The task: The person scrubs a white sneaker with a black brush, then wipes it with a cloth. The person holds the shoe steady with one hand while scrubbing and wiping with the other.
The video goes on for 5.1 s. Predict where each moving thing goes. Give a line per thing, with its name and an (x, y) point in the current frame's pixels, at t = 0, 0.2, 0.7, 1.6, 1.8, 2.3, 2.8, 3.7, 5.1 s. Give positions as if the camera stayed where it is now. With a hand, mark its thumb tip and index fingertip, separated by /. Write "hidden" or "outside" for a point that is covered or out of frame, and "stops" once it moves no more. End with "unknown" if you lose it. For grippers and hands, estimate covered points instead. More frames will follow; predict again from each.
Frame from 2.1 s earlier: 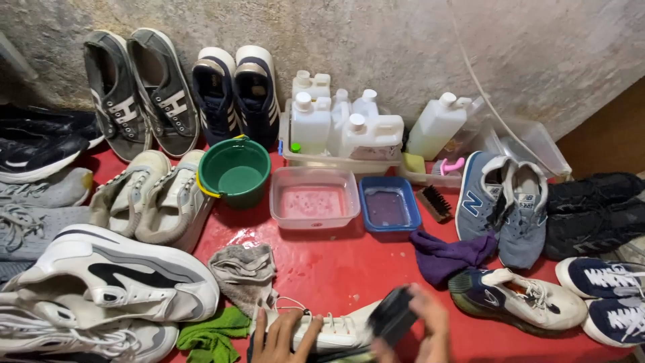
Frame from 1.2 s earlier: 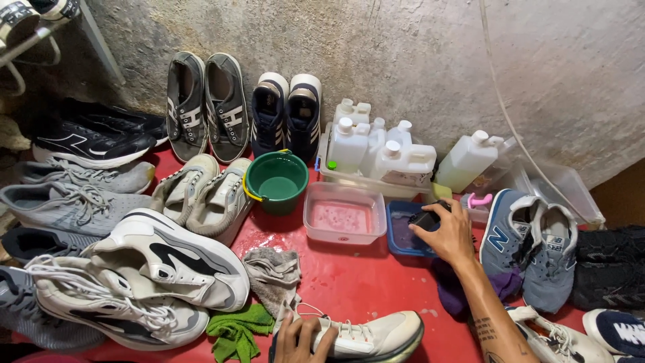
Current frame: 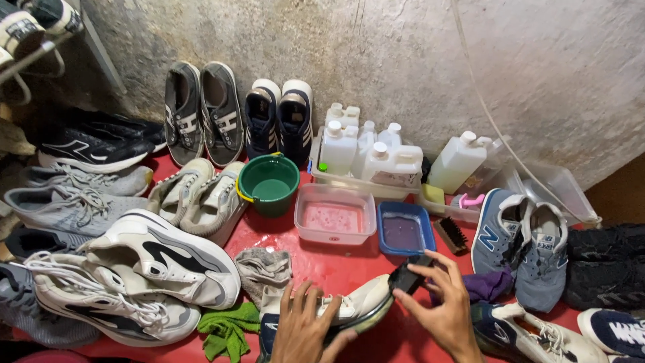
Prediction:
black scrubbing brush: (409, 275) (407, 301) (378, 322) (378, 321) (365, 330) (364, 332) (389, 324) (414, 290) (403, 317)
left hand: (355, 333)/(339, 298) (345, 318)/(338, 297) (344, 318)/(341, 296) (341, 316)/(339, 295) (341, 318)/(340, 296) (340, 319)/(341, 296) (343, 324)/(341, 301) (345, 325)/(344, 304) (341, 328)/(345, 305)
right hand: (398, 294)/(409, 268) (392, 320)/(405, 294) (361, 347)/(376, 309) (366, 340)/(372, 314) (349, 358)/(354, 328) (348, 356)/(350, 329) (376, 349)/(382, 317) (412, 303)/(411, 281) (405, 344)/(394, 309)

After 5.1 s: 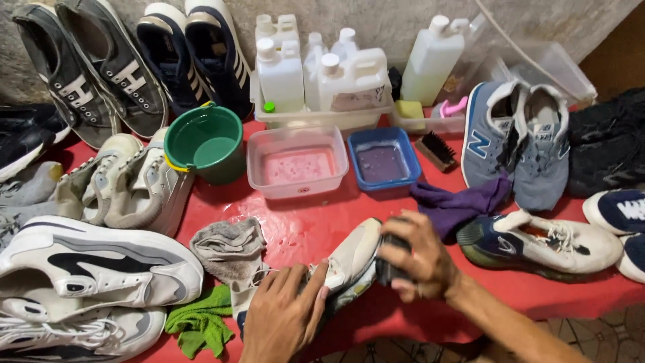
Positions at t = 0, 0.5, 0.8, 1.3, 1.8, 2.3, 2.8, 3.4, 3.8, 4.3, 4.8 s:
black scrubbing brush: (392, 258) (387, 252) (388, 254) (388, 250) (386, 251) (389, 250) (388, 251) (397, 239) (391, 236) (394, 243) (371, 279)
right hand: (398, 289)/(381, 251) (384, 286)/(374, 251) (384, 282)/(376, 246) (384, 282)/(372, 249) (380, 273)/(373, 243) (383, 270)/(375, 240) (382, 271)/(375, 240) (391, 259)/(386, 230) (381, 250)/(380, 227) (383, 260)/(385, 229) (358, 309)/(352, 278)

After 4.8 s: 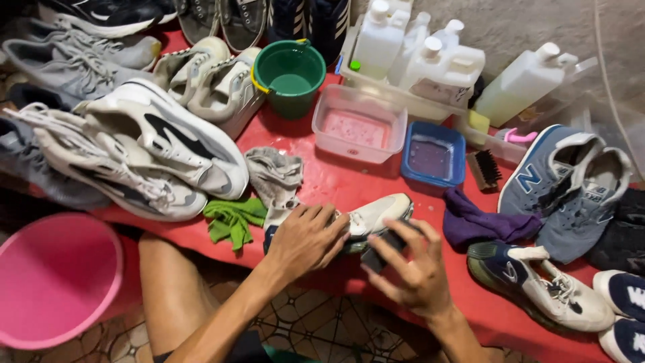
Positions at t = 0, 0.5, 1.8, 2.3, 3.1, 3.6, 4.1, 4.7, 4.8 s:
black scrubbing brush: (386, 247) (383, 250) (378, 247) (389, 241) (391, 238) (404, 236) (398, 236) (427, 229) (413, 240)
right hand: (364, 265)/(372, 239) (361, 261)/(374, 236) (353, 255)/(361, 232) (365, 245)/(376, 227) (363, 243)/(375, 223) (379, 240)/(390, 220) (378, 244)/(383, 224) (410, 237)/(417, 214) (397, 256)/(400, 233)

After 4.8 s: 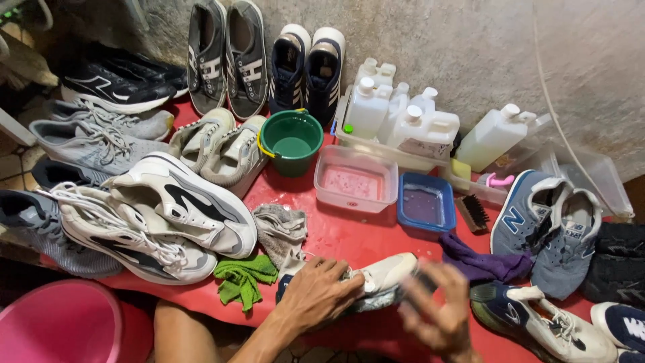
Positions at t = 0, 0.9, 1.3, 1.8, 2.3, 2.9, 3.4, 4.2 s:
black scrubbing brush: (417, 286) (426, 280) (423, 290) (420, 292) (413, 306) (427, 275) (433, 263) (416, 291)
right hand: (403, 303)/(405, 281) (425, 289)/(423, 264) (417, 320)/(410, 282) (411, 314)/(410, 277) (409, 337)/(402, 297) (429, 282)/(432, 255) (425, 270)/(433, 243) (388, 293)/(402, 278)

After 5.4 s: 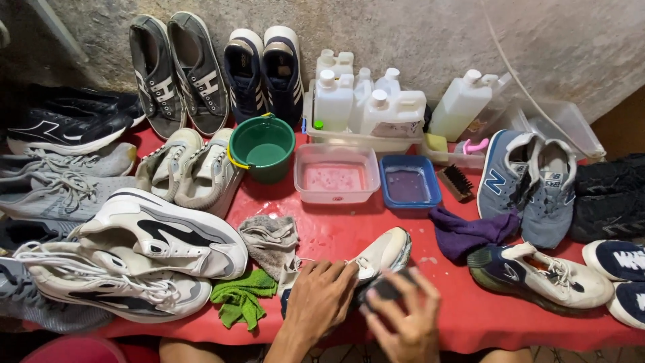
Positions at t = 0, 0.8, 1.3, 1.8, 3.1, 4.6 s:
black scrubbing brush: (387, 288) (393, 289) (411, 281) (415, 275) (419, 272) (423, 257)
right hand: (365, 304)/(370, 297) (374, 306)/(376, 295) (380, 290)/(387, 284) (385, 289)/(396, 278) (399, 289)/(398, 270) (418, 269)/(416, 250)

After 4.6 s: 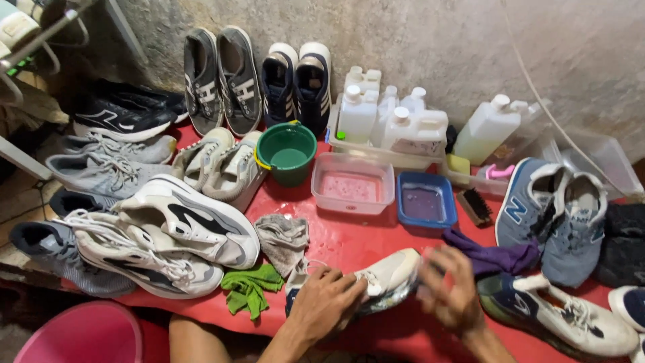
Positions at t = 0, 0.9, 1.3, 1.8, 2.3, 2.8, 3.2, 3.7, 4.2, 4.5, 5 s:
black scrubbing brush: (428, 277) (420, 275) (383, 302) (392, 305) (410, 298) (414, 300) (393, 312) (422, 306) (401, 309) (400, 311) (395, 308)
right hand: (422, 289)/(421, 269) (398, 284)/(402, 266) (366, 323)/(364, 305) (364, 322)/(369, 321) (380, 301)/(390, 294) (381, 306)/(393, 297) (363, 319)/(367, 326) (393, 302)/(404, 301) (373, 318)/(371, 319) (373, 317)/(370, 316) (367, 319)/(371, 310)

